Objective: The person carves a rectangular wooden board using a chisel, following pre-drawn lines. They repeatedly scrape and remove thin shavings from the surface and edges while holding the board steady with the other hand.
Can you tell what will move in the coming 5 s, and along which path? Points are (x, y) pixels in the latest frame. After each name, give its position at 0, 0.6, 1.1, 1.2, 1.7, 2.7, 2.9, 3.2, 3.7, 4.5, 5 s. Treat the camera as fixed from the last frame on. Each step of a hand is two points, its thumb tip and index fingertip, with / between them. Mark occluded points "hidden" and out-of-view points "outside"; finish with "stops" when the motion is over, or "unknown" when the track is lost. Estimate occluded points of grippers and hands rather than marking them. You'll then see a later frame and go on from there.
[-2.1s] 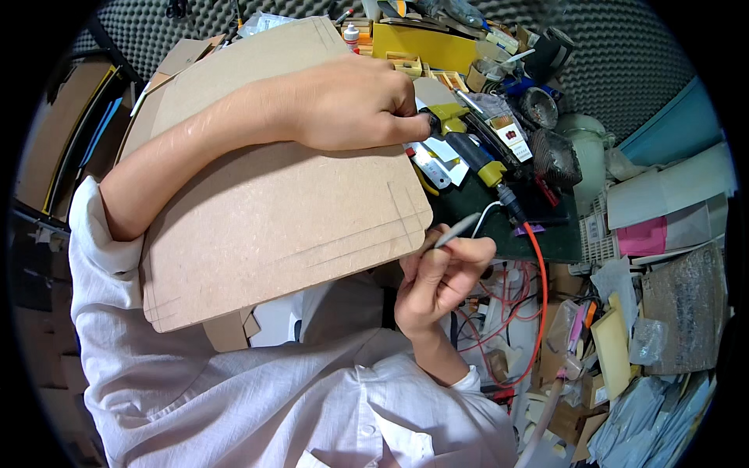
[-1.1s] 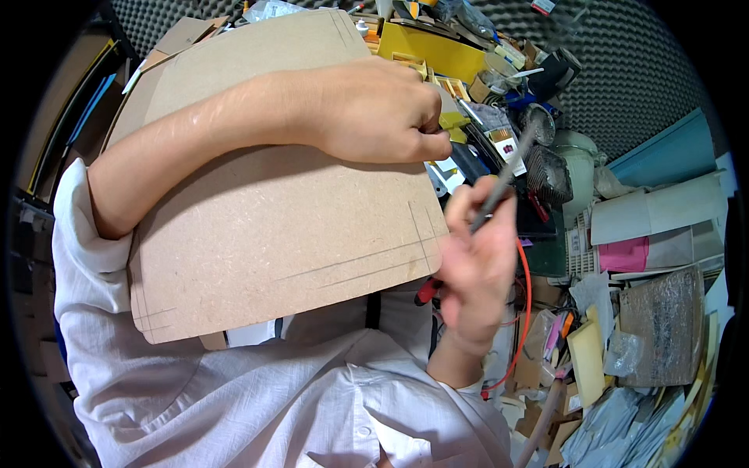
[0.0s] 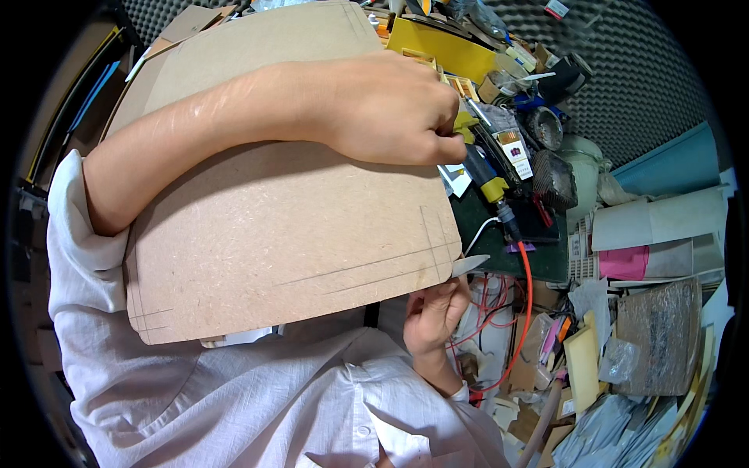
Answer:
MDF board with pencil lines: (288, 171) (288, 169) (289, 168) (287, 168) (284, 161) (278, 144) (300, 119) (296, 110) (284, 125) (305, 132) (307, 137)
metal file with red handle: (451, 276) (449, 274) (446, 262) (430, 281) (413, 270) (467, 228) (469, 254) (451, 264) (442, 272) (457, 249) (442, 241)
left hand: (447, 149)/(412, 141) (452, 152)/(412, 139) (458, 147)/(415, 135) (455, 144)/(409, 134) (450, 139)/(401, 124) (463, 100)/(404, 101) (448, 43)/(411, 45) outside (380, 21)/(318, 37) (478, 134)/(419, 125) (463, 131)/(421, 123)
right hand: (446, 280)/(410, 279) (450, 281)/(406, 268) (431, 270)/(411, 282) (423, 272)/(407, 282) (387, 282)/(387, 277) (469, 227)/(441, 237) (473, 251)/(444, 260) (446, 265)/(420, 270) (460, 274)/(402, 266) (448, 260)/(459, 239) (422, 260)/(449, 251)

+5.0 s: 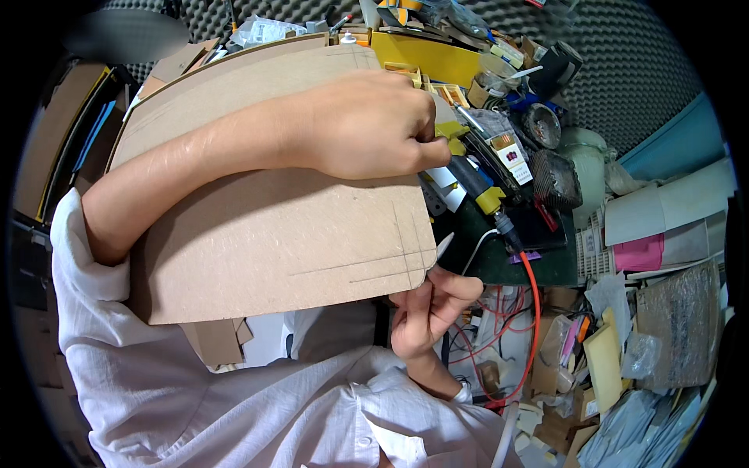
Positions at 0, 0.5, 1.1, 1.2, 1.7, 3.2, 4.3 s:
metal file with red handle: (426, 267) (439, 266) (445, 261) (437, 275) (431, 275) (435, 272) (428, 277)
right hand: (408, 288)/(434, 277) (418, 278)/(445, 272) (415, 278)/(445, 279) (411, 282)/(439, 281) (417, 274)/(441, 279) (412, 275)/(439, 278) (401, 279)/(428, 283)

